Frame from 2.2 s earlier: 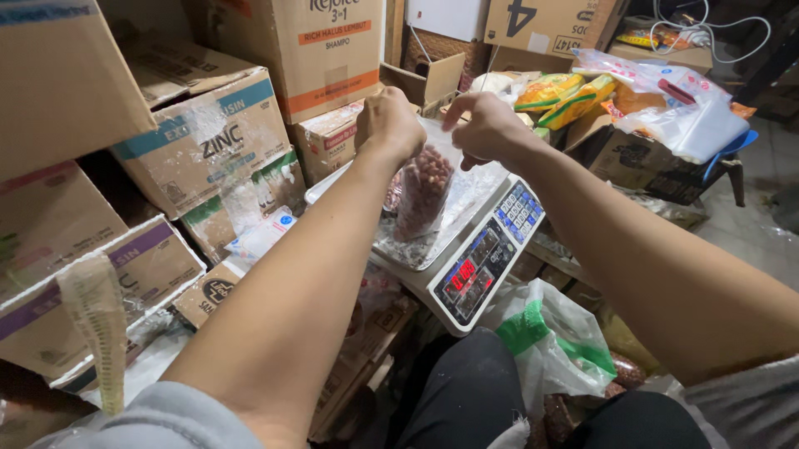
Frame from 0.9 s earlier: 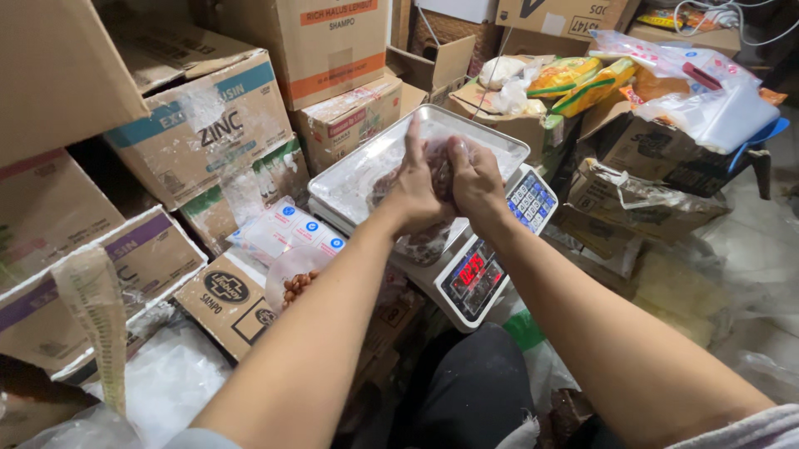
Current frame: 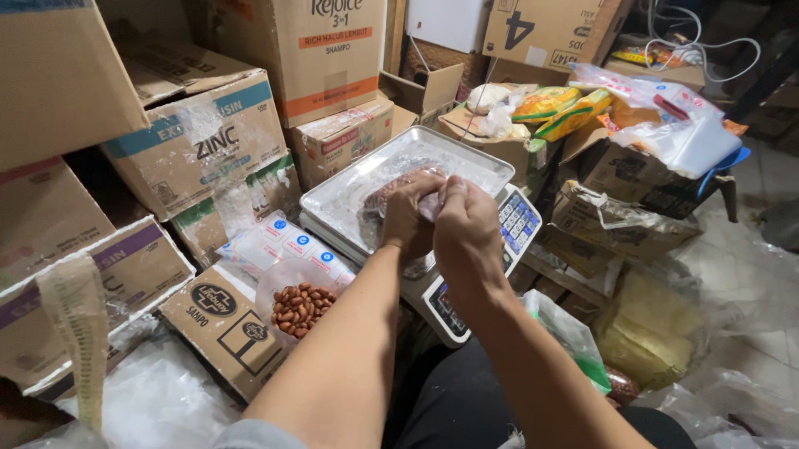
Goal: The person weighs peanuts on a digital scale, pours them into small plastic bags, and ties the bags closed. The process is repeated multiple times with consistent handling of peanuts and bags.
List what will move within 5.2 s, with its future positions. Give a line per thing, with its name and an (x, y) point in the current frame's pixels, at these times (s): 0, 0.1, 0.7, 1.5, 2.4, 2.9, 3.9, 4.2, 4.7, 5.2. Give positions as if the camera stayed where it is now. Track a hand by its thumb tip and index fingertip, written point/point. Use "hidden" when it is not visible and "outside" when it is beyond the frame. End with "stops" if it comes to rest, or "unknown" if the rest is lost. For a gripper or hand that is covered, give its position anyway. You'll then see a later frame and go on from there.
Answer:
clear plastic bag of peanuts: (421, 237) (422, 237) (506, 297) (508, 349) (529, 344) (531, 361) (500, 382) (504, 389) (504, 380) (528, 375)
left hand: (451, 202)/(448, 188) (450, 196)/(449, 188) (528, 231)/(535, 222) (541, 276)/(539, 262) (552, 291)/(565, 309) (568, 270)/(577, 293) (550, 311)/(562, 333) (550, 324)/(554, 341) (536, 306)/(537, 324) (545, 327)/(559, 324)
right hand: (455, 181)/(427, 200) (458, 178)/(433, 203) (534, 179)/(506, 194) (540, 289)/(526, 285) (545, 259)/(540, 275) (581, 219)/(560, 244) (547, 307)/(565, 301) (562, 315)/(558, 341) (605, 294)/(573, 298) (578, 293)/(563, 308)

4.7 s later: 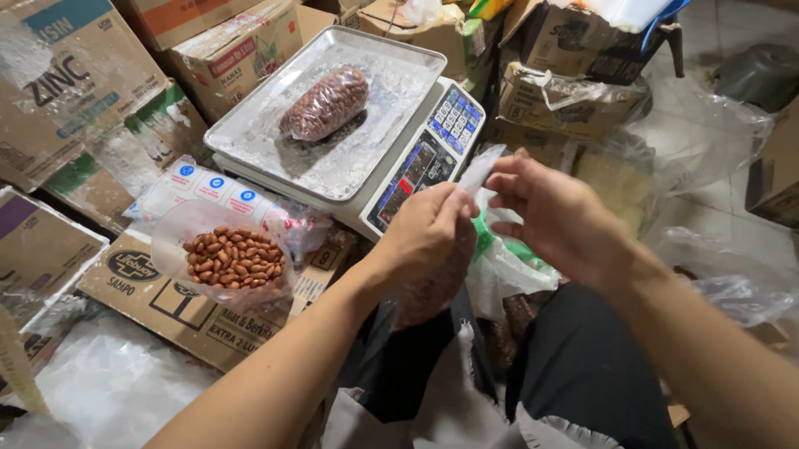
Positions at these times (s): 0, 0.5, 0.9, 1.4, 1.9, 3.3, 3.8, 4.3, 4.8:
clear plastic bag of peanuts: (438, 277) (457, 266) (459, 267) (462, 268) (464, 269) (487, 149) (453, 207) (437, 272) (434, 292)
left hand: (461, 194)/(467, 213) (470, 214)/(487, 209) (467, 235)/(474, 208) (467, 249)/(475, 216) (514, 211)/(511, 215) (475, 120)/(475, 118) (487, 118)/(496, 112) (451, 199)/(449, 189) (414, 233)/(433, 211)
right hand: (526, 164)/(495, 177) (497, 168)/(483, 189) (459, 190)/(459, 228) (466, 226)/(423, 231) (540, 206)/(527, 199) (479, 142)/(483, 138) (517, 117)/(511, 136) (483, 175)/(469, 194) (434, 227)/(438, 215)

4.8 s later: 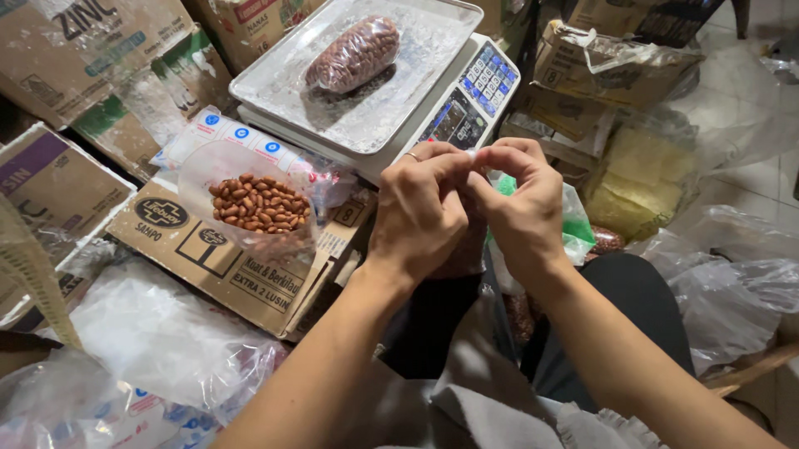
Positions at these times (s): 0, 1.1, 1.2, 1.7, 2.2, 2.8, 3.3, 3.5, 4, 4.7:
clear plastic bag of peanuts: (464, 243) (459, 238) (461, 236) (456, 227) (456, 225) (461, 233) (456, 232) (455, 237) (459, 232) (471, 230)
left hand: (449, 179)/(471, 156) (451, 161)/(425, 133) (449, 164)/(435, 146) (464, 170)/(466, 165) (458, 165)/(460, 165) (467, 157)/(469, 149) (473, 154)/(470, 149) (475, 159)/(478, 156) (471, 164)/(485, 154) (491, 159)/(494, 165)
right hand: (468, 178)/(473, 166) (475, 173)/(512, 153) (481, 178)/(513, 154) (485, 173)/(513, 131) (478, 181)/(476, 157) (483, 175)/(481, 167) (485, 165)/(491, 161) (489, 169)/(482, 166) (492, 147)/(489, 156) (514, 137)/(509, 158)

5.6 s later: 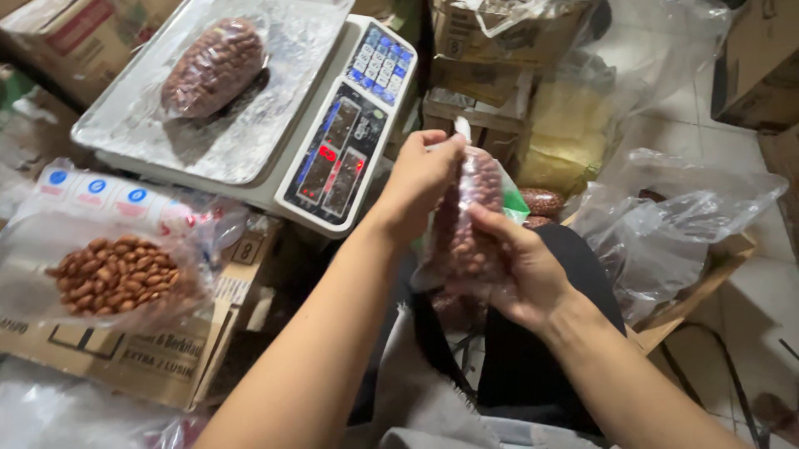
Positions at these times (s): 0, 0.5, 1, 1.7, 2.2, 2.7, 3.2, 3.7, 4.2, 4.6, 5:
clear plastic bag of peanuts: (467, 218) (545, 210) stops
small clear plastic bag: hidden hidden hidden hidden hidden hidden hidden hidden hidden (282, 273) (308, 259)
left hand: (459, 137)/(452, 137) (506, 186)/(493, 178) (489, 193)/(487, 189) (394, 244)/(387, 229) (264, 289)/(232, 261) (241, 303)/(199, 273) (259, 290)/(227, 258) (252, 250)/(250, 236) (284, 244)/(236, 235) (253, 248)/(222, 229) (233, 247)/(225, 227)
right hand: (479, 207)/(447, 213) (588, 179)/(588, 189) (566, 172)/(562, 172) (444, 214)/(443, 205) (266, 262)/(261, 257) (238, 248)/(247, 254) (275, 254)/(282, 259) (288, 256)/(292, 254) (291, 261)/(302, 257) (288, 267)/(311, 268) (366, 219)/(371, 221)

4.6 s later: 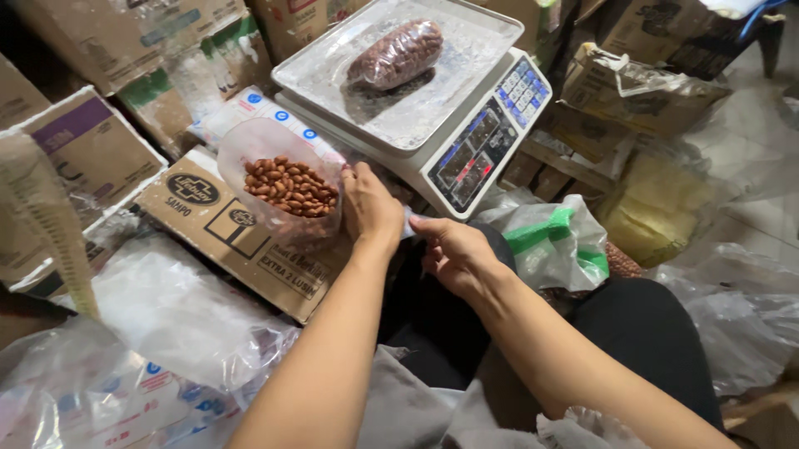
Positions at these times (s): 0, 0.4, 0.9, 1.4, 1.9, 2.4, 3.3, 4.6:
small clear plastic bag: (406, 223) (454, 209) (599, 165) (564, 185) (585, 208) (490, 208) (414, 249) (492, 172)
translucent plastic scoop: (281, 177) (281, 177) (281, 177) (281, 177) (281, 177) (281, 177) (318, 189) (666, 107)
left hand: (385, 196)/(368, 172) (371, 190)/(369, 171) (497, 157)/(501, 180) (558, 181)/(547, 190) (589, 197)/(560, 211) (454, 208)/(479, 187) (399, 240)/(406, 249) (554, 144)/(556, 114)
right hand: (413, 219)/(431, 227) (521, 188)/(522, 192) (739, 133)/(707, 144) (723, 177)/(777, 169) (612, 193)/(637, 182) (500, 182)/(506, 154) (348, 218)/(353, 207) (685, 76)/(695, 75)

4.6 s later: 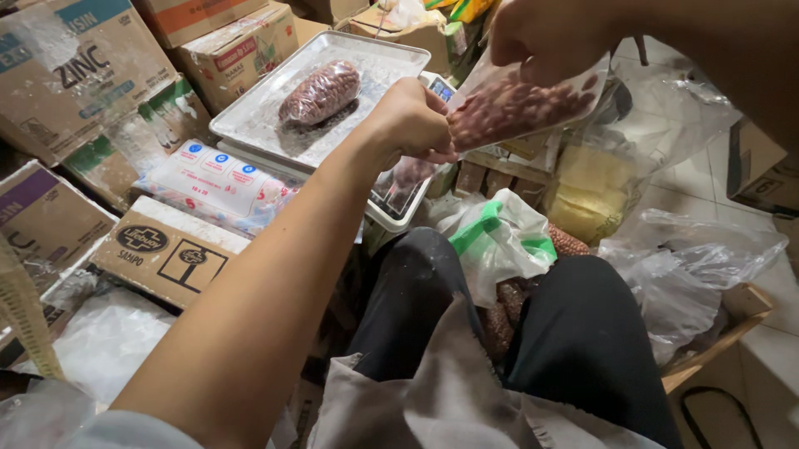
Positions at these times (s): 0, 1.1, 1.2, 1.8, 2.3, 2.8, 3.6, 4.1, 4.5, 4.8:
small clear plastic bag: (409, 178) (452, 149) (443, 131) (332, 99) (327, 103) (336, 99) (323, 98) stops
translucent plastic scoop: (531, 100) (566, 39) (570, 48) (527, 174) (524, 186) (508, 167) (514, 161) (568, 161) (521, 218) hidden
white and green plastic sack: (499, 242) (499, 242) (499, 242) (499, 242) (499, 242) (499, 242) (499, 242) (499, 242) (499, 242) (511, 139)
left hand: (447, 144)/(447, 120) (471, 83)/(464, 75) (461, 54)/(459, 40) outside outside outside (473, 125)/(470, 150) (525, 136)/(514, 144) (499, 189)/(491, 178) (494, 151)/(493, 155)
right hand: (533, 73)/(542, 71) (590, 27)/outside (604, 36)/outside (550, 183)/(561, 184) (546, 196)/(565, 200) (528, 183)/(547, 187) (538, 180)/(546, 148) (587, 180)/(611, 173) (516, 228)/(552, 229) (475, 232)/(490, 236)

